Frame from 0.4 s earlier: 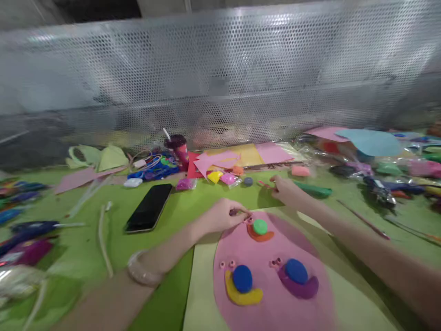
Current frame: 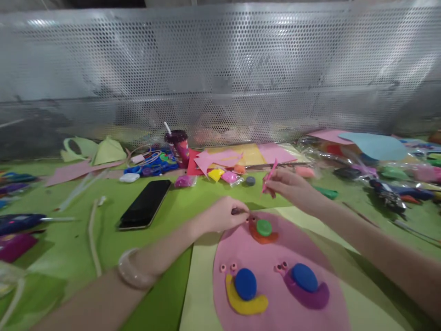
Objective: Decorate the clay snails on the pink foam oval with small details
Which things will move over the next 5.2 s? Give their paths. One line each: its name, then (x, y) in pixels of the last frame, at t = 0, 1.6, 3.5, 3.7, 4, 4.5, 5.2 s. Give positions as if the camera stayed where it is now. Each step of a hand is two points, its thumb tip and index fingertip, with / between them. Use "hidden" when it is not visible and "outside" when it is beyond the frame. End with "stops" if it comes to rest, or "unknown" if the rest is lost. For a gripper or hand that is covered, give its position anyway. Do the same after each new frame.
thin pink sculpting stick: (269, 177) (262, 189) stops
pink plastic clay tool: (360, 215) (360, 215) (260, 202) (258, 204) stops
right hand: (267, 183)/(266, 186) (358, 204)/(371, 207) (259, 196)/(264, 200) (257, 201)/(262, 203) stops

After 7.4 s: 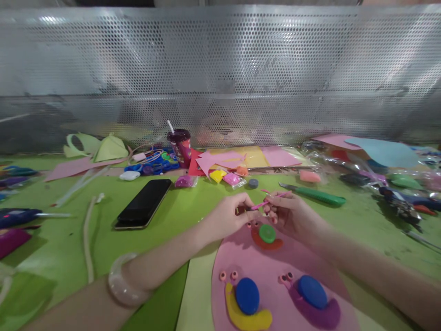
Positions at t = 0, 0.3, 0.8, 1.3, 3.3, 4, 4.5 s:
pink plastic clay tool: (267, 205) (268, 199) (267, 195) (273, 198) (266, 196) stops
left hand: (262, 213)/(253, 214) (259, 211)/(253, 213) (254, 202)/(253, 214) (258, 207)/(254, 225) (251, 204)/(255, 199) (251, 203)/(257, 198) (252, 202)/(258, 199)
right hand: (264, 198)/(270, 203) (268, 197)/(271, 195) (272, 190)/(275, 195) (270, 195)/(274, 201) stops

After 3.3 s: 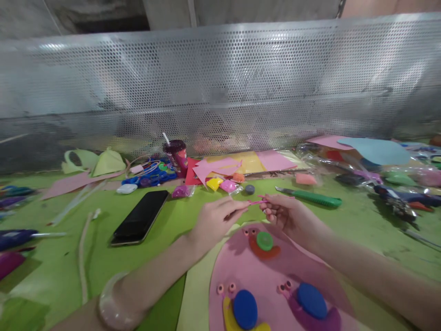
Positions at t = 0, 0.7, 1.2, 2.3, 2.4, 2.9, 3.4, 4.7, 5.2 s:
pink plastic clay tool: (260, 202) (260, 204) (260, 204) (271, 202) (271, 203) (263, 205) hidden hidden (261, 199)
small dark clay piece: hidden hidden (231, 213) (228, 207) (229, 207) (228, 208) (227, 207) (228, 202) (230, 205)
left hand: (246, 210)/(250, 206) (246, 210)/(251, 204) (246, 209)/(253, 205) (246, 207)/(248, 207) (246, 208)/(247, 208) (250, 214)/(246, 217) (249, 209)/(244, 214) (229, 201)/(232, 190) (232, 195)/(237, 196)

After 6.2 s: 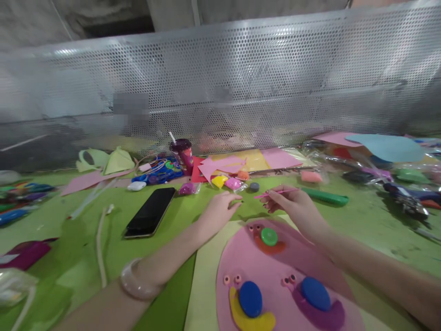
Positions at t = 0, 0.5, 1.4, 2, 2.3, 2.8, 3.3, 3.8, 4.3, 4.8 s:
left hand: (239, 203)/(243, 199) (244, 197)/(242, 199) (255, 200)/(252, 201) (255, 202)/(253, 205) (257, 204)/(254, 205) (253, 203)/(254, 202) (251, 201)/(255, 199) (249, 206)/(254, 200) (250, 208)/(256, 199) (253, 208)/(257, 199)

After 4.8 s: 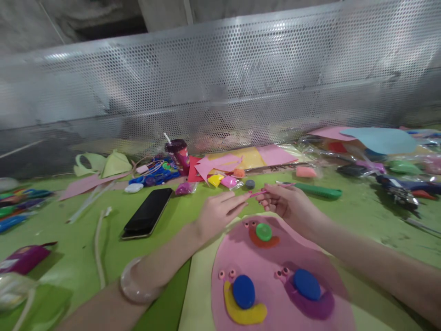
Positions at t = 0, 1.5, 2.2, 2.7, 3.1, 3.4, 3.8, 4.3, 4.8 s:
pink plastic clay tool: (260, 194) (264, 194) (261, 194) (257, 195) (257, 200) (262, 198) (266, 194) (251, 194) (245, 196)
left hand: (245, 204)/(250, 196) (246, 198)/(250, 197) (246, 199)/(249, 197) (244, 197)/(246, 195) (244, 203)/(244, 203) (239, 205)/(237, 207) (211, 185)/(212, 189) (213, 194)/(213, 193) (215, 226)/(213, 201)
right hand: (263, 186)/(261, 193) (260, 192)/(260, 199) (260, 191)/(261, 197) (262, 189)/(264, 195) (257, 195)/(259, 199) (254, 197)/(257, 200) (254, 196)/(256, 199) (252, 198)/(250, 203) unknown

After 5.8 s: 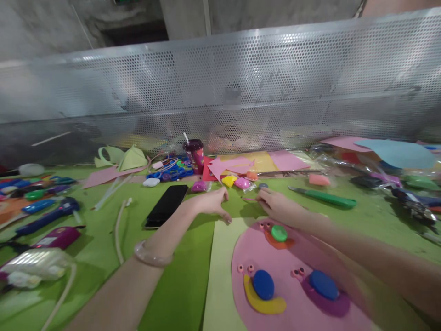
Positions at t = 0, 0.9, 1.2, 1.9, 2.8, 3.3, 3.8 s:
pink plastic clay tool: (250, 200) (264, 199) stops
pink oval with clay snails on yellow backing sheet: (294, 275) (280, 268) stops
left hand: (230, 223)/(228, 201) (242, 196)/(242, 197) (253, 195)/(251, 197) (260, 203)/(261, 207) (260, 215)/(258, 216) (261, 216)/(262, 217) (261, 216)/(263, 216)
right hand: (261, 200)/(258, 204) (272, 198)/(273, 204) (265, 200)/(262, 197) (267, 201)/(264, 204) (268, 209)/(265, 215) (270, 209)/(265, 214) unknown

